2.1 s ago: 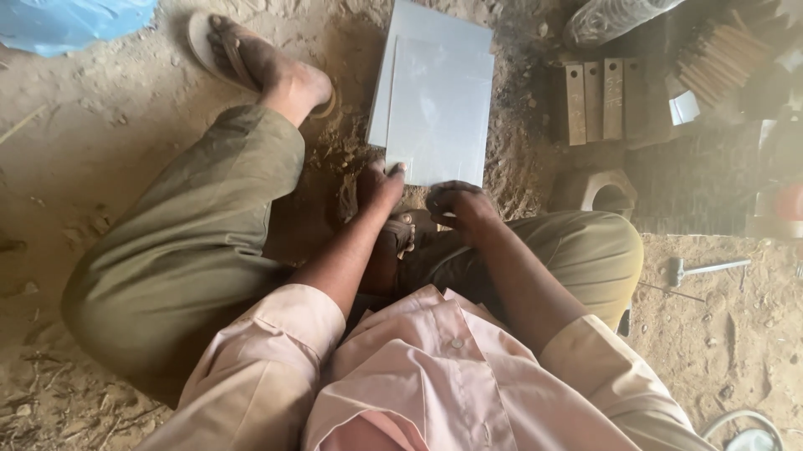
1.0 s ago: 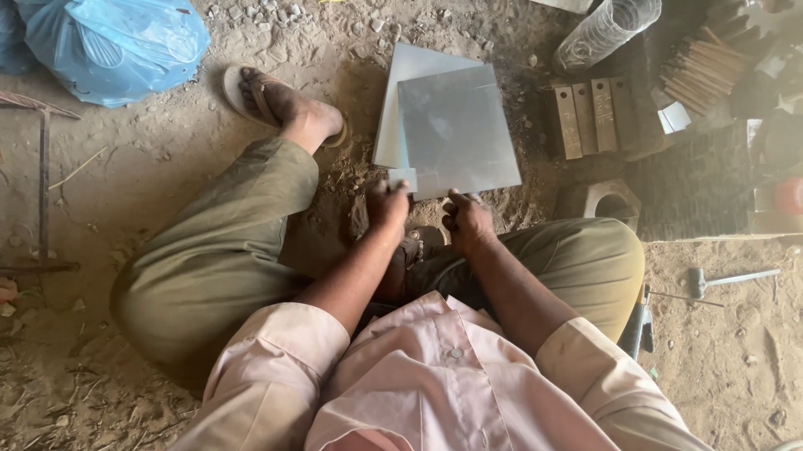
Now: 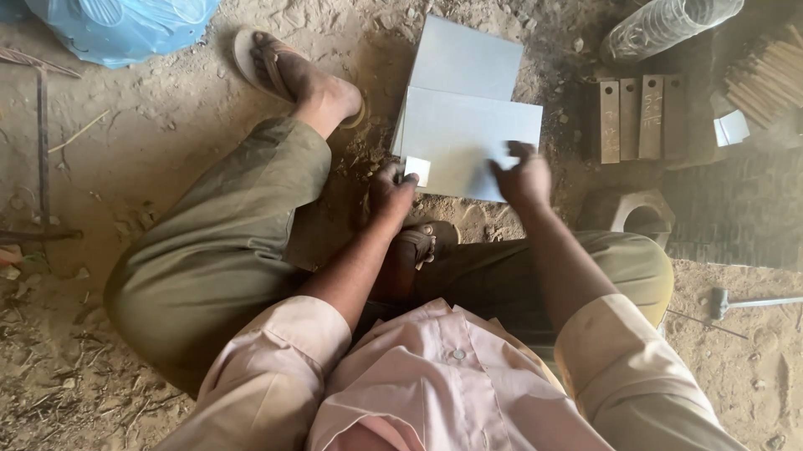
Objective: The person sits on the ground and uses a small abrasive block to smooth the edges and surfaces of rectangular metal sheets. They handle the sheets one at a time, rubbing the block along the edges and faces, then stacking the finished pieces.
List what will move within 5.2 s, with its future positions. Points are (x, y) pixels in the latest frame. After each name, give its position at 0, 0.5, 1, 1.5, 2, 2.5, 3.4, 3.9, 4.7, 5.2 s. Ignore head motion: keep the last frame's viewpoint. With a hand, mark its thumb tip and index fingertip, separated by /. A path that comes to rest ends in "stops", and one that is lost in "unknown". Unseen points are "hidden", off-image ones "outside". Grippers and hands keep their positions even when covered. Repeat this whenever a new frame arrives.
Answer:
thin marking stick: hidden hidden hidden hidden hidden hidden hidden (424, 157) (439, 176) (434, 207)
left hand: (414, 176)/(411, 174) (409, 194)/(403, 185) (405, 192)/(401, 184) (404, 191)/(403, 183) (408, 193)/(403, 182) (423, 171)/(417, 178) (419, 171)/(417, 184) (419, 173)/(418, 185) (418, 177)/(416, 192) (417, 169)/(412, 177)
right hand: (490, 164)/(508, 148) (428, 188)/(434, 159) (429, 195)/(433, 163) (429, 196)/(433, 165) (432, 187)/(444, 159) (458, 170)/(461, 155) (406, 150)/(394, 139) (422, 158)/(410, 146) (439, 176)/(441, 165) (432, 207)/(433, 196)

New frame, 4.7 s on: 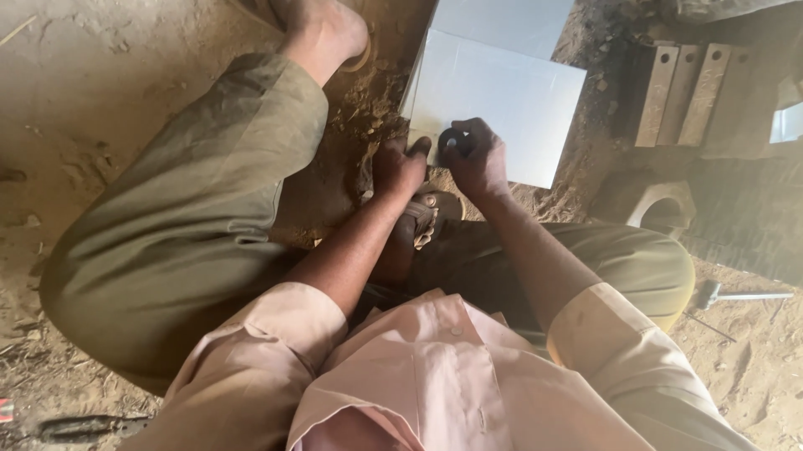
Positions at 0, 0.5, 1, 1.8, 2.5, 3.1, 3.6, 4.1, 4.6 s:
rectangular metal sheet: (496, 109) (496, 109) (504, 119) outside outside outside outside stops
small square metal piece: (423, 147) (418, 140) (431, 148) (759, 172) hidden hidden hidden (756, 186) (749, 226)
thin marking stick: (450, 143) (441, 180) hidden hidden hidden hidden hidden hidden hidden
left hand: (425, 142)/(421, 160) (424, 132)/(417, 140) (418, 123)/(406, 126) outside outside outside outside (348, 148)/(337, 102) (414, 291)/(413, 266)
right hand: (451, 143)/(454, 129) (439, 181)/(441, 168) (426, 172)/(446, 134) (723, 186)/(735, 182) unknown

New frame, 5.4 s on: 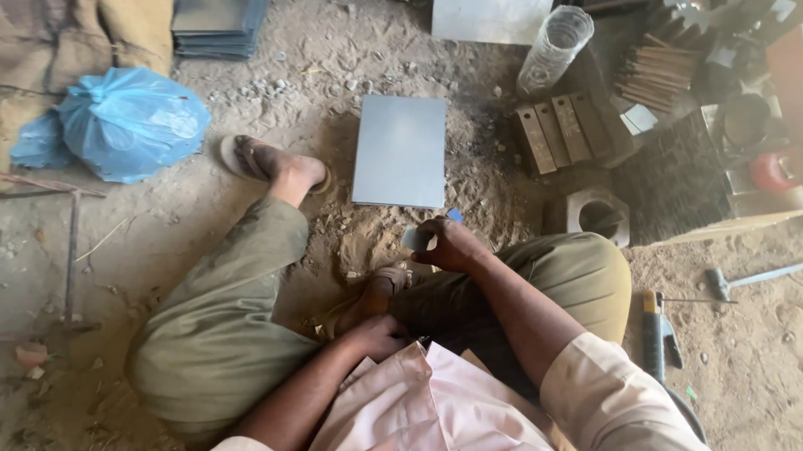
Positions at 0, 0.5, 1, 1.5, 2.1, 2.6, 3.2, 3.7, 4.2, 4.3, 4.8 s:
small square metal piece: (415, 238) (414, 248) (411, 248) (409, 248) (412, 248) (411, 245) (418, 261) (354, 242) (419, 265) (426, 261) (426, 261)
left hand: (408, 344)/(406, 342) (410, 346)/(405, 346) (407, 342)/(402, 345) (405, 343)/(402, 344) (410, 343)/(403, 345) (411, 342)/(406, 342) (412, 361)/(411, 359) (339, 347)/(337, 333) (418, 353)/(412, 358) (425, 353)/(415, 357) (429, 352)/(422, 353)
right hand: (415, 256)/(420, 239) (416, 263)/(422, 251) (414, 263)/(417, 249) (411, 263)/(417, 250) (413, 264)/(419, 252) (417, 261)/(420, 246) (424, 275)/(428, 267) (370, 258)/(374, 244) (427, 278)/(429, 267) stops

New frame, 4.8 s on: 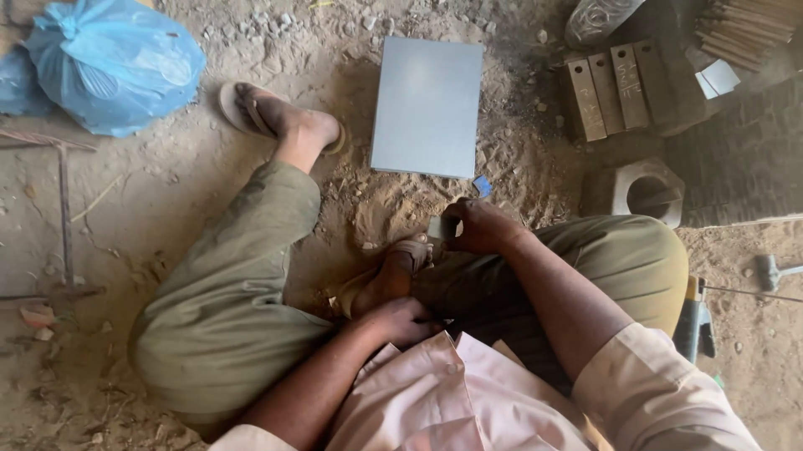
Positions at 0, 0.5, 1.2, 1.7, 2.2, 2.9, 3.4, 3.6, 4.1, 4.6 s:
small square metal piece: (440, 228) (450, 232) (451, 234) (449, 230) (455, 207) (492, 149) (505, 147) (502, 150) stops
left hand: (437, 331)/(428, 329) (446, 332)/(437, 331) (449, 333)/(438, 335) (445, 329)/(441, 327) (444, 333)/(438, 330) (395, 201)/(398, 197) (388, 187)/(382, 174) (389, 186)/(381, 173) (389, 183)/(384, 174) (392, 184)/(386, 180)
right hand: (445, 247)/(450, 232) (454, 251)/(457, 232) (456, 252)/(459, 235) (452, 250)/(456, 233) (452, 225)/(463, 196) (485, 156)/(483, 164) (495, 150)/(493, 159) stops

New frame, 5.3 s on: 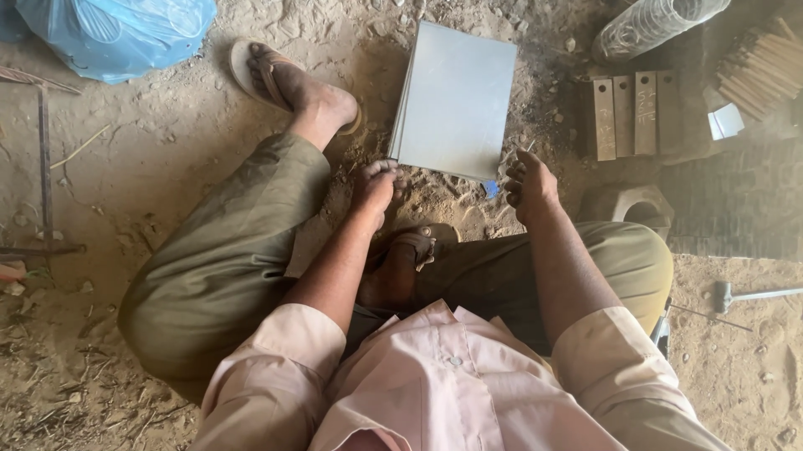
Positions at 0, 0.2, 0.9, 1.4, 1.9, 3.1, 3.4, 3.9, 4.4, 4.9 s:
rectangular metal sheet: (457, 100) (457, 98) (459, 103) (460, 105) (461, 108) (445, 115) (443, 113) (444, 112) (454, 126) (454, 126)
small square metal piece: (528, 149) (529, 150) (511, 184) (510, 184) (509, 184) (493, 196) (489, 189) (494, 171) (500, 153) (411, 176)
left hand: (394, 173)/(399, 167) (390, 173)/(397, 164) (396, 176)/(400, 164) (399, 178)/(402, 167) (399, 173)/(402, 167) (388, 152)/(392, 158) (386, 150)/(391, 155) (391, 161)/(394, 163) (400, 181)/(405, 182) (394, 186)/(396, 180)
right hand: (523, 152)/(515, 163) (522, 154)/(515, 167) (508, 194)/(511, 186) (507, 195)/(514, 184) (506, 195)/(512, 185) (494, 195)/(487, 196) (489, 181)/(486, 187) (499, 172)/(496, 176) (513, 164)/(509, 138) (415, 195)/(429, 162)

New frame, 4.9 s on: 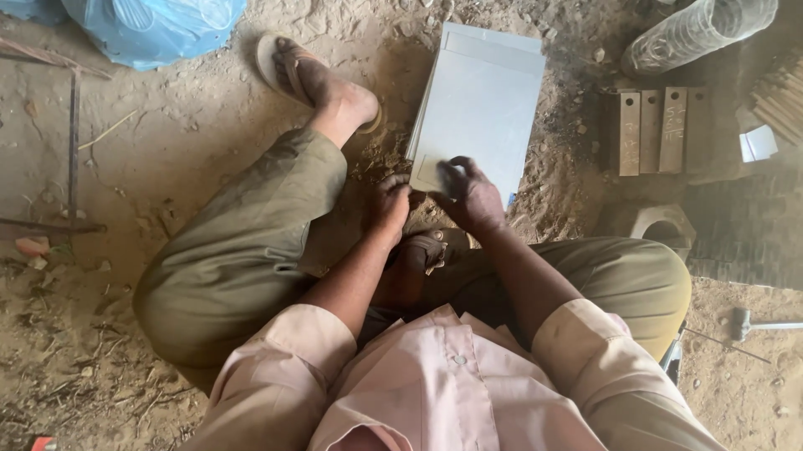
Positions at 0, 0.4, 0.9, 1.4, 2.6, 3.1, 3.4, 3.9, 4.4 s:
thin marking stick: hidden hidden hidden hidden (462, 144) (441, 151) (434, 149) (423, 145) (456, 163)
left hand: (409, 185)/(412, 178) (422, 191)/(416, 181) (419, 188)/(416, 184) (419, 189)/(417, 184) (429, 168)/(428, 174) stops
right hand: (430, 195)/(447, 163) (441, 191)/(448, 166) (441, 195)/(449, 164) (442, 195)/(448, 166) (452, 159)/(453, 139) (440, 156)/(432, 136) (423, 149)/(414, 133) (420, 147)/(411, 136) (451, 166)/(461, 155)

